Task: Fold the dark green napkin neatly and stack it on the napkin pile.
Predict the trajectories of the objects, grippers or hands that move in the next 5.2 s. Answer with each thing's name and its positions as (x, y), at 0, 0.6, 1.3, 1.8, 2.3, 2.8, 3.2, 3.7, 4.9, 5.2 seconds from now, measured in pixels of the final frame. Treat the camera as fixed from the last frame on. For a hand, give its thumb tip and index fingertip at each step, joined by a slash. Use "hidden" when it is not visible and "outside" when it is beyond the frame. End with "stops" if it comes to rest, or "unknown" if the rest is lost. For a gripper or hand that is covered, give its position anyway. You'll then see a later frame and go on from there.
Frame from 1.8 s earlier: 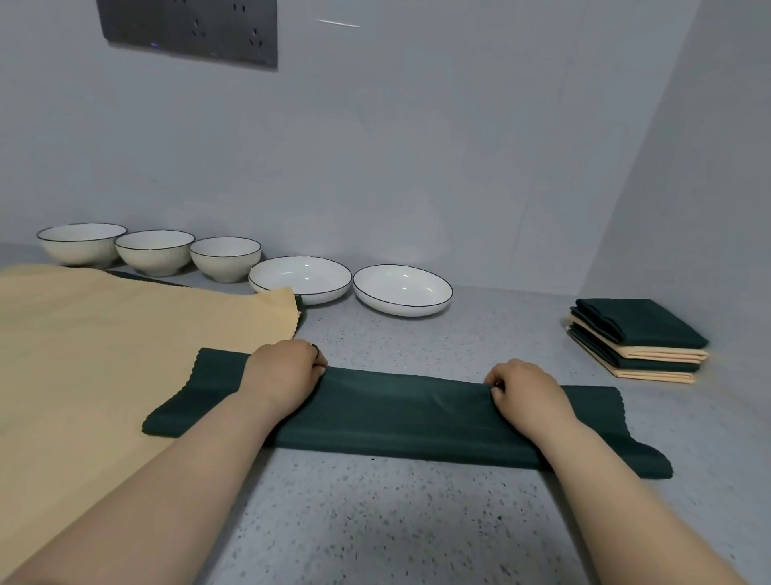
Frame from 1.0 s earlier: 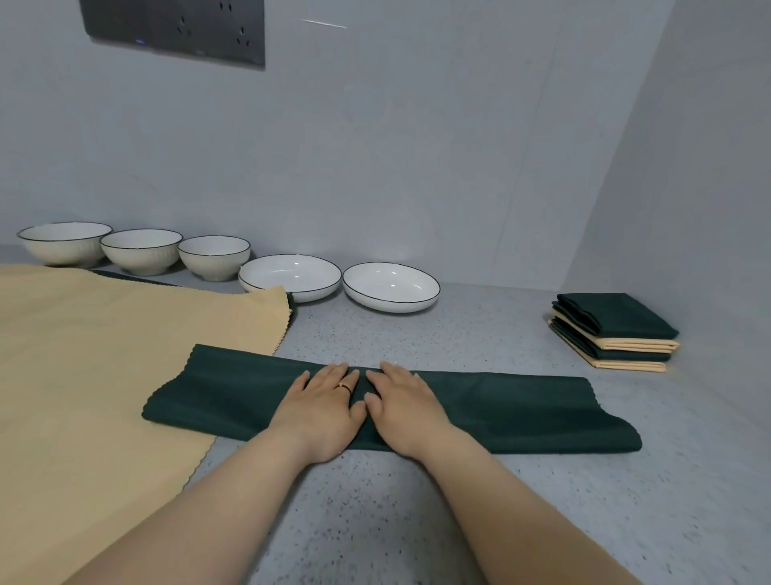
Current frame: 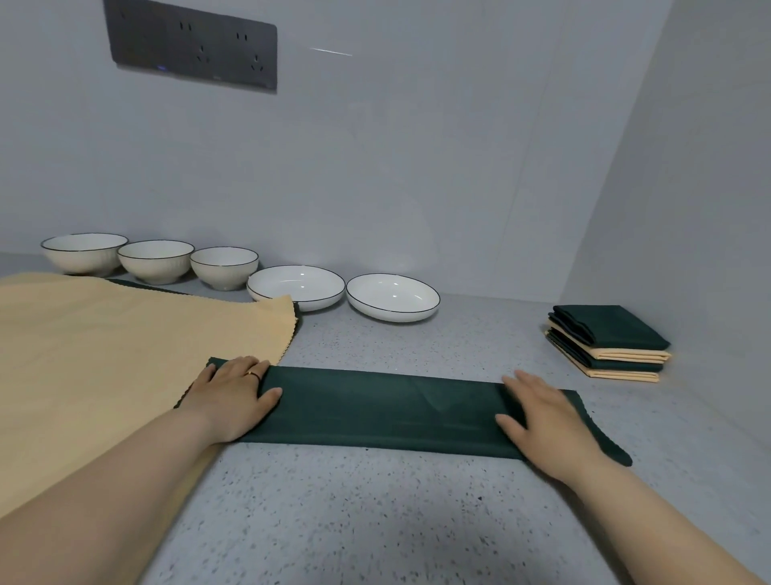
dark green napkin: (395, 411) (403, 414) (403, 455) (419, 527) (412, 532) (431, 491) (410, 391) (378, 386) (383, 388) (389, 391)
left hand: (280, 380)/(270, 352) (280, 363)/(276, 357) (323, 516)/(310, 516) (313, 572)/outside (322, 520)/(373, 510) (336, 469)/(374, 486) (361, 454)/(353, 462) (348, 431)/(342, 412) (363, 394)/(369, 363) (363, 396)/(369, 368)
right hand: (489, 403)/(495, 359) (424, 485)/(410, 476) (462, 440)/(444, 401) outside outside (482, 500)/(488, 561) (468, 356)/(456, 353) (399, 341)/(388, 338) (399, 405)/(383, 402) (432, 416)/(440, 419)

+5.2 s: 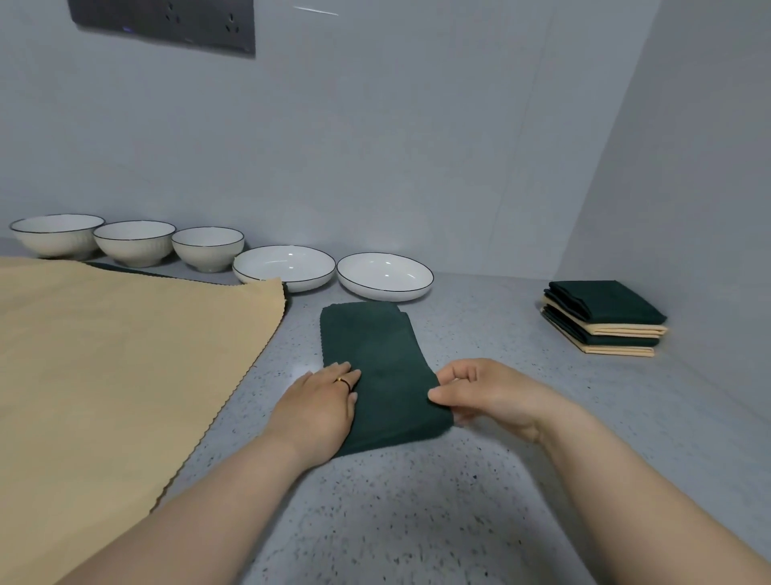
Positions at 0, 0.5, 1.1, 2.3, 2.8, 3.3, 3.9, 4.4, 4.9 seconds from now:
dark green napkin: (381, 372) (385, 373) (391, 373) (389, 378) (380, 389) (386, 429) (395, 501) (404, 549) (398, 522)
left hand: (355, 377)/(360, 348) (365, 380)/(373, 352) (402, 417)/(400, 373) (385, 395)/(384, 360) (362, 327)/(352, 305) (365, 360)/(352, 331) (402, 562)/(397, 481) outside/(391, 513) outside/(377, 538)
right hand: (426, 395)/(434, 398) (409, 351)/(424, 374) (424, 369)/(431, 371) (387, 324)/(396, 308) (389, 325)/(396, 307) (396, 355)/(406, 331) (412, 537)/(419, 497) outside/(415, 528) (450, 515)/(455, 544)

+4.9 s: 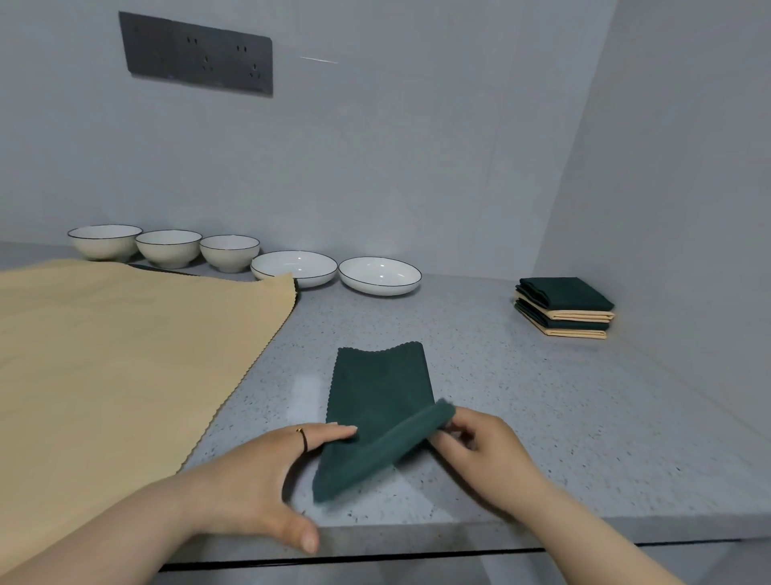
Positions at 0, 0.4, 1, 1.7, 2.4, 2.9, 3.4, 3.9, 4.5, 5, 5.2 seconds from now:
dark green napkin: (381, 416) (384, 382) (385, 391) (394, 388) (391, 388) (390, 419) (396, 421) (455, 380) (541, 301) (564, 269) (568, 279)
left hand: (317, 562)/(367, 426) (351, 386)/(352, 383) (365, 344)/(366, 335) (399, 375)/(393, 344) (395, 382)/(388, 348) (389, 388)/(371, 375) (393, 388)/(377, 370) (423, 340)/(422, 330) (528, 315)/(520, 304) (547, 272)/(533, 250) (556, 281)/(540, 261)
right hand: (420, 426)/(423, 444) (420, 385)/(436, 400) (420, 382)/(437, 393) (419, 371)/(430, 394) (392, 380)/(405, 350) (399, 400)/(397, 354) (400, 397)/(411, 353) (465, 339)/(462, 329) (570, 296)/(575, 283) (588, 270)/(595, 259) (595, 279)/(604, 264)

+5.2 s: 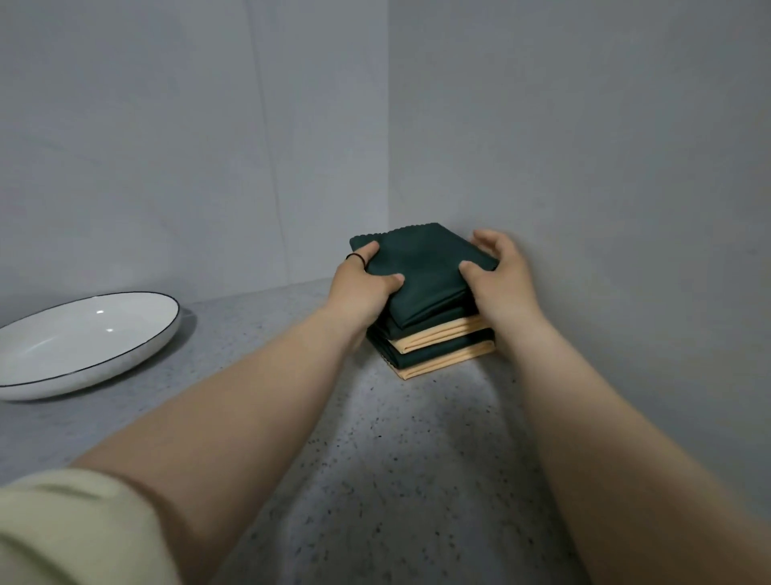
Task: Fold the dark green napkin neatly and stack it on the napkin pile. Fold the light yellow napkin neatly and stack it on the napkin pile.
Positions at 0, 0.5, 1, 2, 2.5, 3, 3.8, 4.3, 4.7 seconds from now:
left hand: (402, 275)/(375, 242) (409, 267)/(373, 248) (390, 270)/(370, 261) unknown
right hand: (463, 256)/(472, 226) (432, 261)/(421, 239) (414, 277)/(415, 269) outside unknown

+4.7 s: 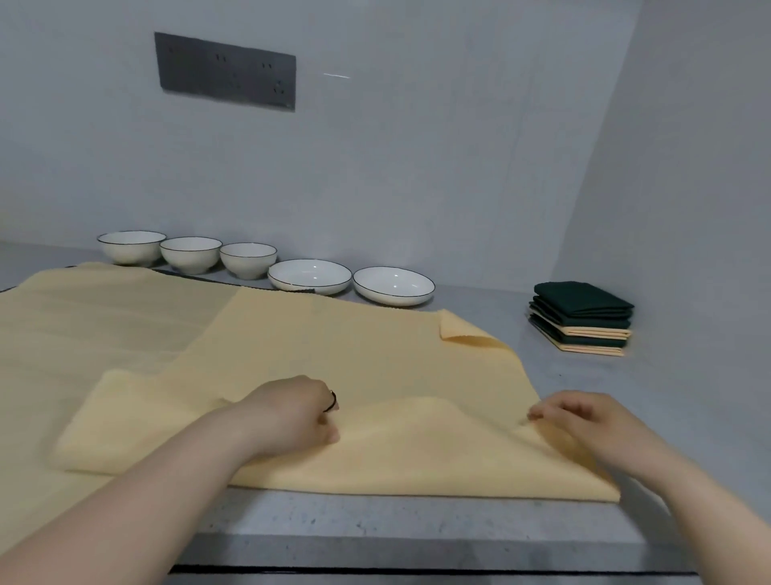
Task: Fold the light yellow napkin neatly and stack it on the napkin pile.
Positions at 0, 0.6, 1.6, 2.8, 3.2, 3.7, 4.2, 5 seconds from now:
light yellow napkin: (343, 380) (352, 370) (373, 399) (367, 375) (375, 380) (383, 385) (385, 382) (382, 369)
left hand: (338, 423)/(328, 417) (343, 390)/(341, 371) (306, 392)/(301, 394) (310, 307)/(310, 311) (322, 312)/(323, 313) (324, 314)/(329, 317) (321, 313)/(326, 317) (371, 358)/(361, 365)
right hand: (535, 406)/(525, 421) (411, 402)/(406, 382) (480, 397)/(478, 406) (433, 310)/(428, 315) (447, 320)/(439, 326) (462, 327)/(458, 335) (450, 333)/(447, 337) (415, 345)/(400, 345)

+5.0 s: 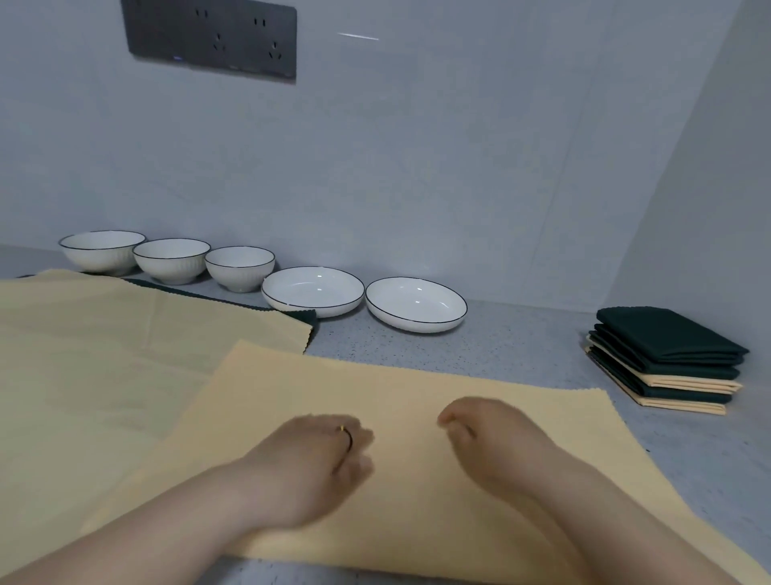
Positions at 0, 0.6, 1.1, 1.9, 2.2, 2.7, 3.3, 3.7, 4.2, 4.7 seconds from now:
light yellow napkin: (404, 452) (414, 484) (420, 483) (429, 533) (446, 543) (460, 540) (431, 460) (418, 450) stops
left hand: (389, 447)/(373, 434) (371, 530)/(369, 461) (291, 521)/(287, 448) outside/(397, 523) outside/(378, 559) (315, 490)/(287, 520) (317, 399)/(324, 395) (313, 386)/(324, 382) (345, 385)/(358, 374) (374, 401)/(382, 384)
right hand: (450, 409)/(427, 403) outside/(431, 465) (629, 544)/(639, 490) outside/(468, 516) outside/(511, 560) (629, 550)/(628, 570) (549, 425)/(537, 432) (531, 410)/(513, 408) (526, 406)/(509, 405) (530, 401)/(513, 402)

